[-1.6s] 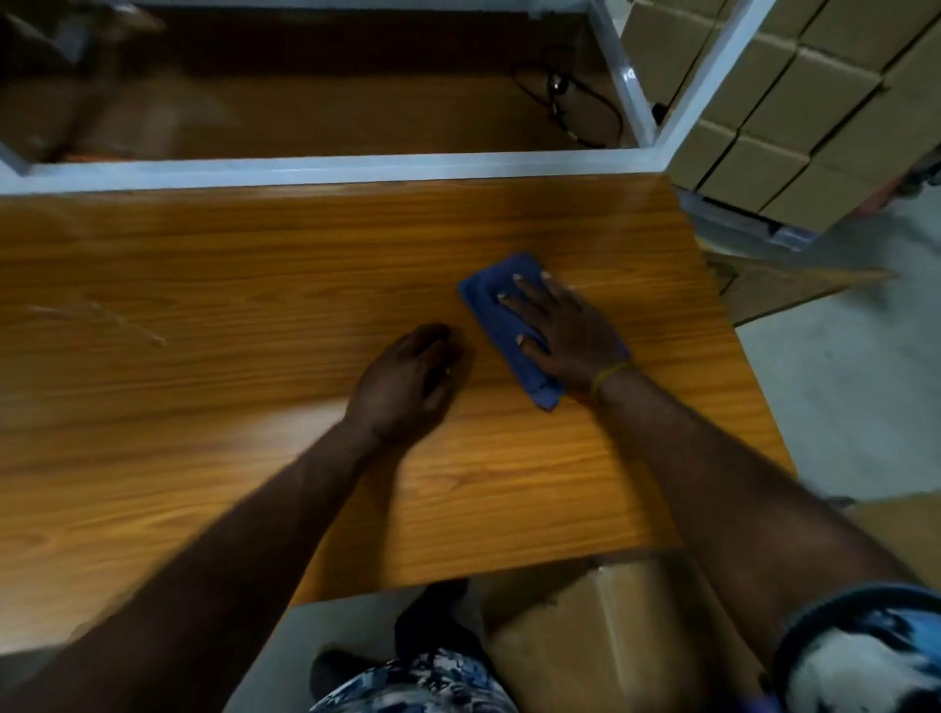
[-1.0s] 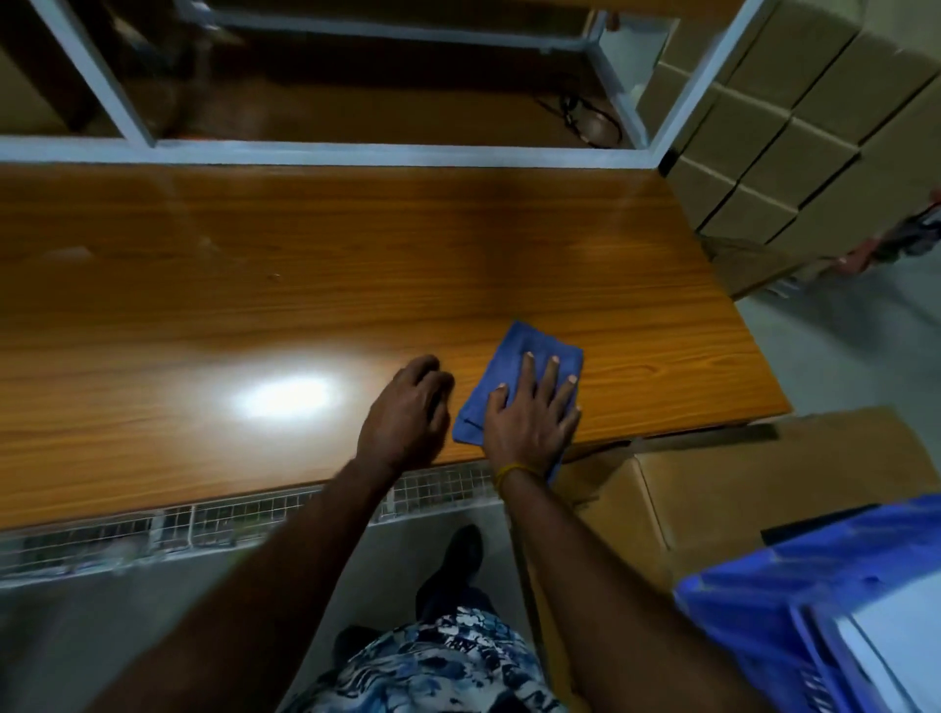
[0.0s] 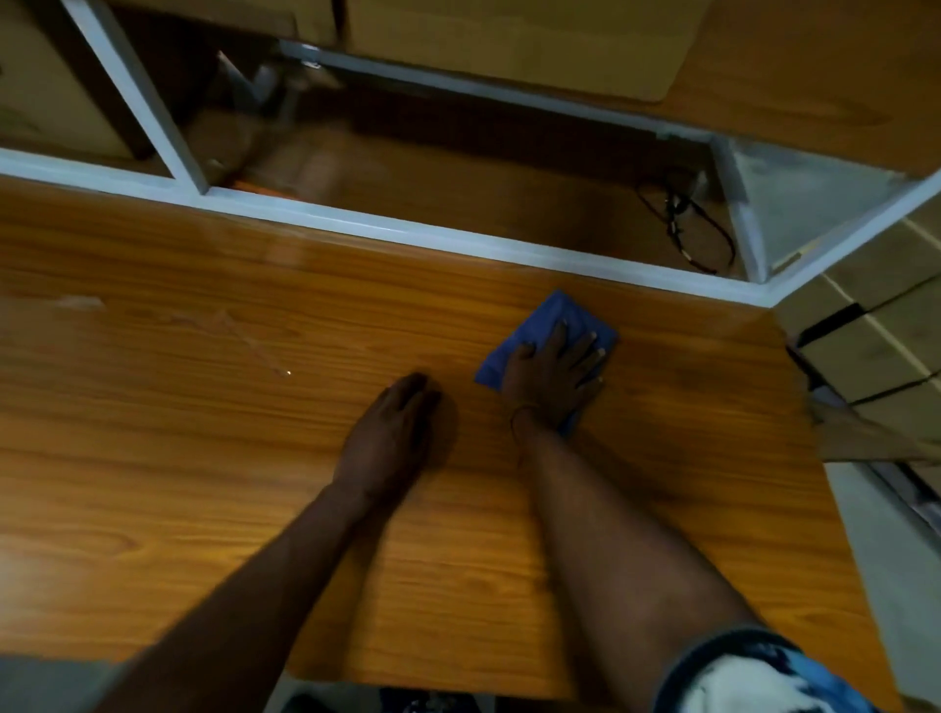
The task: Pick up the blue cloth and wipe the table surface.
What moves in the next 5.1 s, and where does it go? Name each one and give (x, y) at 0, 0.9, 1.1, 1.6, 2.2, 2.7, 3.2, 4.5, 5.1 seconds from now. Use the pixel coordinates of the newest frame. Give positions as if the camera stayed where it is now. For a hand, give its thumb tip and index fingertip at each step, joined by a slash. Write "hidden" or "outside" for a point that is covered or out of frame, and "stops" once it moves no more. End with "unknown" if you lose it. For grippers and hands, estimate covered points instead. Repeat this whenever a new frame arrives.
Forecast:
blue cloth: (548, 357) (460, 413) (450, 471) (378, 590) (375, 492) (376, 430) (366, 442) (140, 545) (194, 456)
thin clear plastic strip: (256, 344) (256, 344) (256, 344) (256, 344) (256, 344) (256, 344) (256, 344) (82, 424) (75, 415)
left hand: (425, 425)/(434, 389) (372, 484)/(383, 446) (338, 535)/(350, 500) (263, 611)/(275, 576) (240, 542)/(250, 508) (253, 510)/(261, 472) (411, 441)/(407, 395) (172, 511)/(144, 475) (229, 456)/(249, 411)
right hand: (527, 348)/(563, 328) (442, 422)/(433, 377) (426, 481)/(425, 428) (352, 584)/(393, 528) (350, 483)/(401, 449) (351, 420)/(396, 384) (431, 470)/(434, 443) (332, 469)/(344, 419) (285, 469)/(292, 418)

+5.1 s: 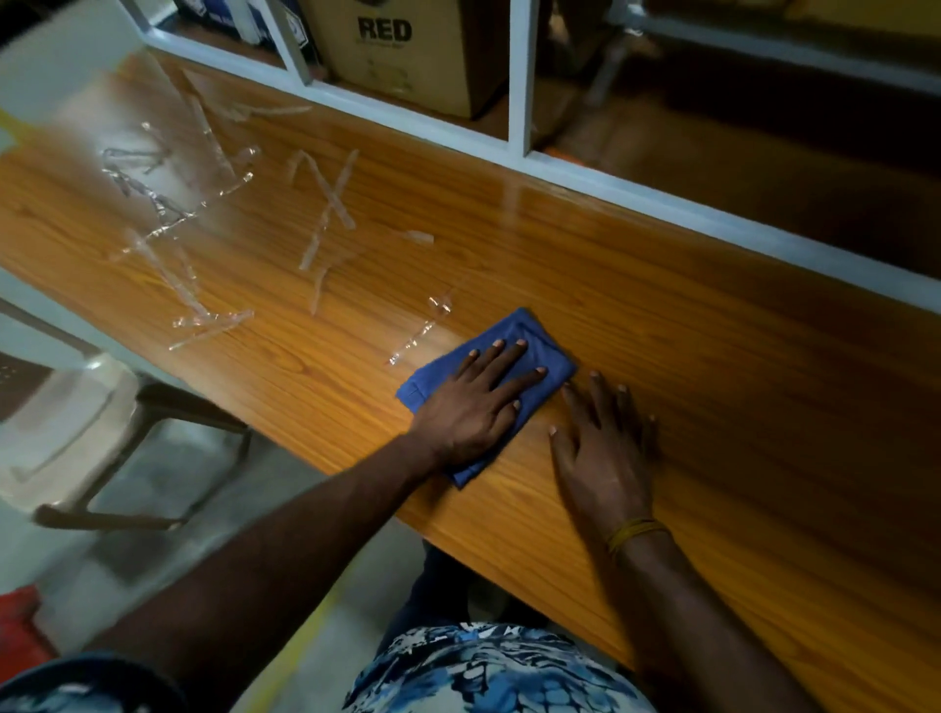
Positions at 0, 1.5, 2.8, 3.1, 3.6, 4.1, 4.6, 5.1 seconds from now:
blue cloth: (487, 391) (348, 295) (283, 395) (306, 364) (366, 264) (394, 197) (333, 205) (228, 303)
straight clear plastic strip: (328, 210) hidden (336, 253) (345, 231) (345, 231) (345, 231) (288, 249) (224, 299)
bent clear plastic strip: (322, 184) (305, 199) hidden hidden hidden hidden hidden hidden
wide clear plastic strip: (169, 276) (169, 276) (169, 276) (169, 276) (169, 276) (169, 276) (169, 276) (150, 291)
left hand: (516, 400)/(535, 366) (368, 285)/(349, 271) (314, 389)/(312, 343) (342, 362)/(350, 318) (396, 263)/(412, 242) (424, 194)/(433, 170) (356, 180)/(334, 164) (238, 268)/(208, 261)
right hand: (558, 428)/(569, 384) (463, 353)/(480, 311) (364, 404)/(379, 365) (375, 384)/(390, 346) (411, 296)/(423, 264) (421, 243)/(442, 211) (402, 231)/(415, 198) (351, 285)/(362, 250)

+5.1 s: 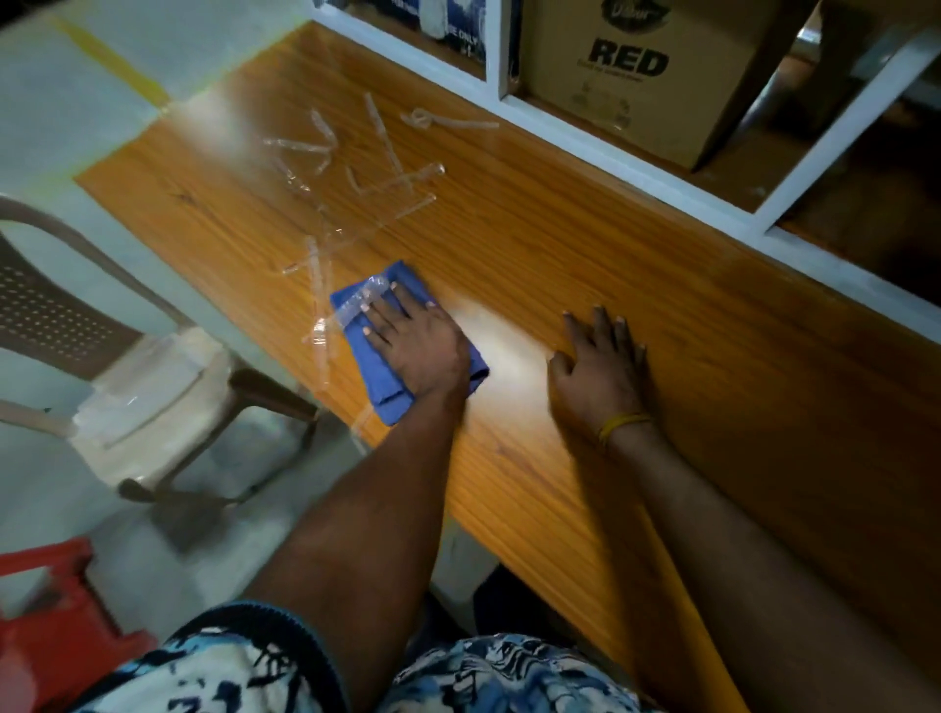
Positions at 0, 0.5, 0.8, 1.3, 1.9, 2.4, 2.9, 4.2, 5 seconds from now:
blue cloth: (407, 341) (349, 404) (375, 415) (422, 346) (474, 248) (497, 196) (469, 168) (289, 335) (327, 315)
looped clear plastic strip: (445, 122) (445, 122) (445, 122) (445, 122) (445, 122) (445, 122) (407, 122) (346, 165) (346, 165)
wide clear plastic strip: (318, 309) (295, 298) (295, 298) (295, 298) (295, 298) (295, 298) (295, 298) hidden hidden
left hand: (427, 306)/(392, 290) (365, 378)/(325, 365) (406, 402)/(387, 364) (464, 347)/(475, 306) (512, 246)/(516, 220) (533, 196)/(538, 169) (500, 146)/(481, 128) (305, 306)/(271, 289) (368, 297)/(364, 269)
right hand: (557, 352)/(569, 310) (503, 417)/(521, 370) (491, 426)/(509, 381) (503, 369)/(522, 332) (536, 283)/(554, 249) (541, 235)/(552, 204) (534, 214)/(539, 185) (417, 330)/(415, 294) (415, 327)/(411, 292)

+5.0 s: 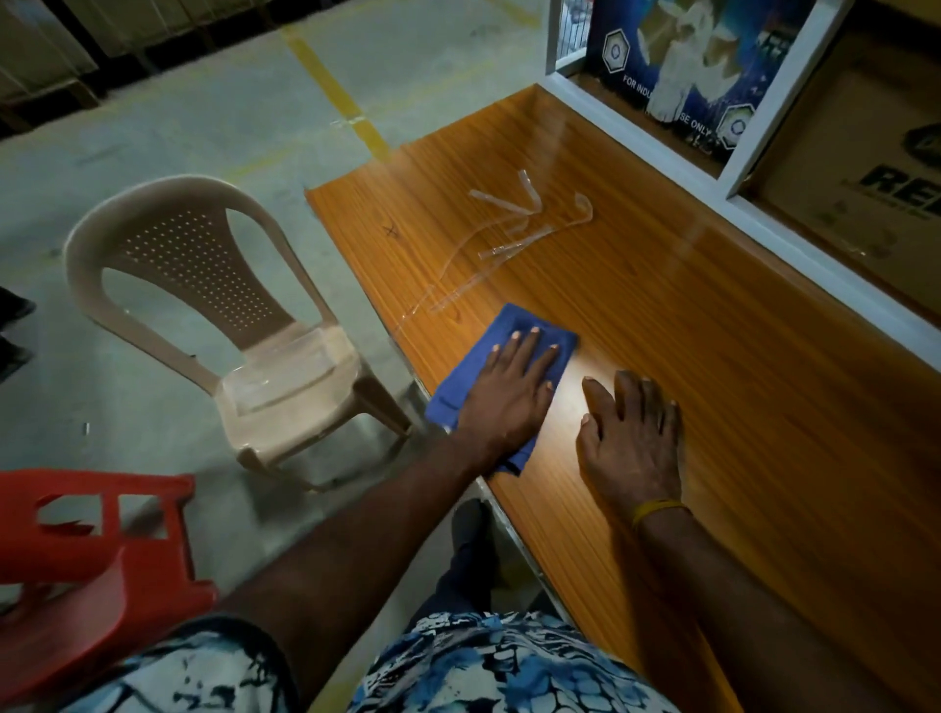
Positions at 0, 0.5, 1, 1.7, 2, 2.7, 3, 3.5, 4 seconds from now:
blue cloth: (501, 385) (473, 312) (425, 360) (492, 329) (545, 290) (609, 216) (603, 191) (510, 212) (410, 286)
looped clear plastic strip: (547, 231) (547, 231) (547, 231) (547, 231) (547, 231) (535, 235) (534, 243) (469, 252) (372, 318)
V-shaped clear plastic strip: (518, 206) (518, 206) (518, 206) (518, 206) (518, 206) (518, 206) (518, 205) (466, 212) hidden
long thin clear plastic strip: (456, 253) (441, 270) (407, 239) (407, 239) (407, 239) (407, 239) (407, 239) (407, 239) hidden
left hand: (551, 381)/(548, 346) (505, 295)/(497, 271) (443, 339)/(422, 320) (534, 330)/(544, 304) (582, 299)/(597, 280) (645, 218)/(653, 196) (638, 183)/(635, 165) (535, 189)/(516, 175) (430, 254)/(403, 241)
right hand: (591, 426)/(594, 386) (562, 375)/(565, 340) (548, 341)/(554, 306) (566, 353)/(585, 324) (581, 338)/(602, 309) (624, 266)/(649, 238) (615, 247)/(642, 215) (574, 253)/(587, 226) (489, 320)/(494, 288)

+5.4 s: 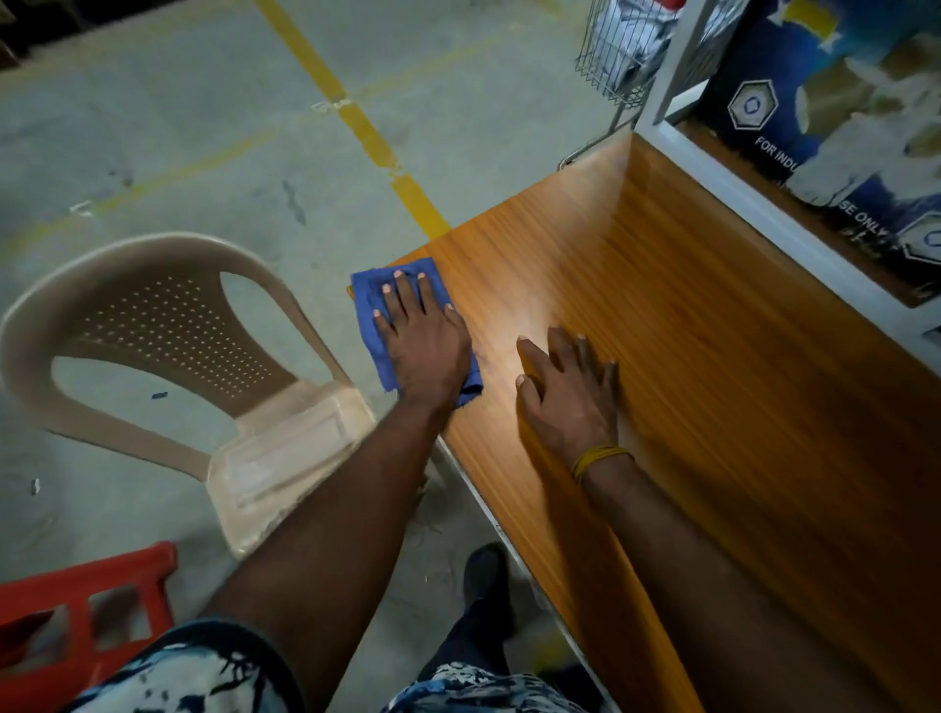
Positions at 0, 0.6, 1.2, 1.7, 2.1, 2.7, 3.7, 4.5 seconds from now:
blue cloth: (415, 335) (520, 246) (613, 188) (626, 235) (551, 320) (538, 483) (707, 311) (735, 421)
left hand: (443, 310)/(414, 284) (555, 227)/(537, 195) (660, 183)/(656, 159) (653, 260)/(679, 243) (579, 349)/(608, 329) (585, 475)/(571, 421) (759, 296)/(736, 261) (761, 466)/(797, 449)
right hand: (525, 377)/(525, 338) (601, 329)/(618, 291) (640, 262)/(660, 235) (642, 319)/(665, 282) (622, 397)/(646, 352) (631, 572)/(663, 519) (743, 452)/(777, 413) (745, 538)/(780, 492)

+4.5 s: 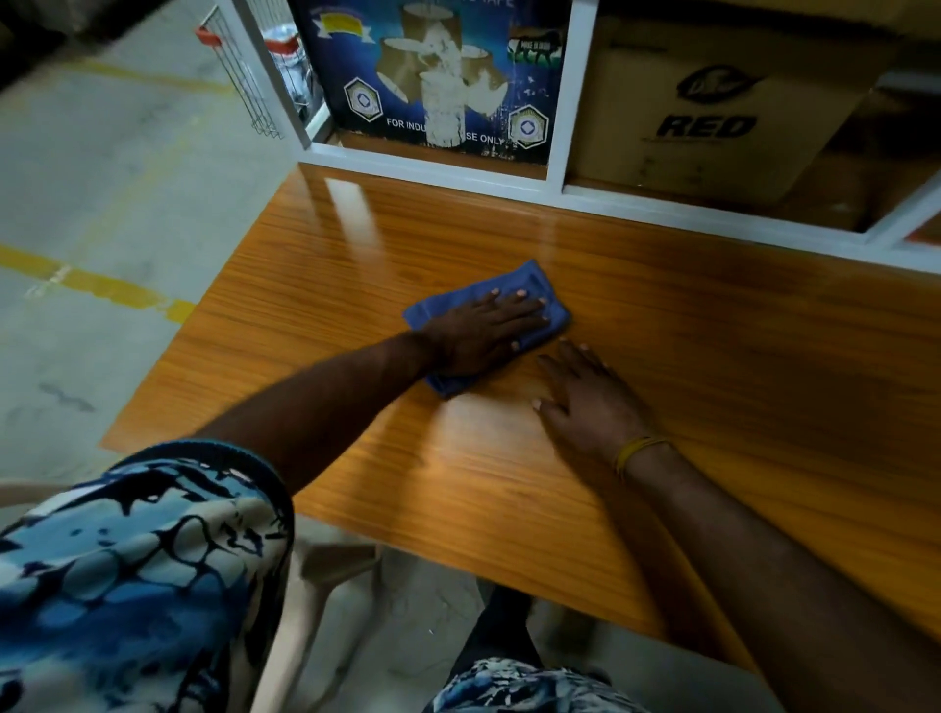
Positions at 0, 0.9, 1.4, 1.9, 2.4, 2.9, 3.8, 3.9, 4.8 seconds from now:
blue cloth: (485, 323) (528, 499) (540, 365) (577, 265) (623, 328) (653, 516) (672, 420) (669, 388) (763, 325)
left hand: (517, 342)/(536, 314) (563, 468)/(531, 426) (568, 332)/(534, 311) (612, 242)/(587, 218) (663, 348)/(674, 318) (707, 540)/(724, 492) (711, 386)/(668, 357) (708, 357)/(670, 331) (813, 341)/(824, 310)
right hand: (535, 399)/(541, 351) (630, 522)/(636, 459) (650, 427)/(655, 378) (649, 386)/(653, 340) (698, 447)/(697, 393) (792, 589)/(790, 520) (818, 518)/(807, 465) (813, 493)/(804, 443) (835, 464)/(826, 414)

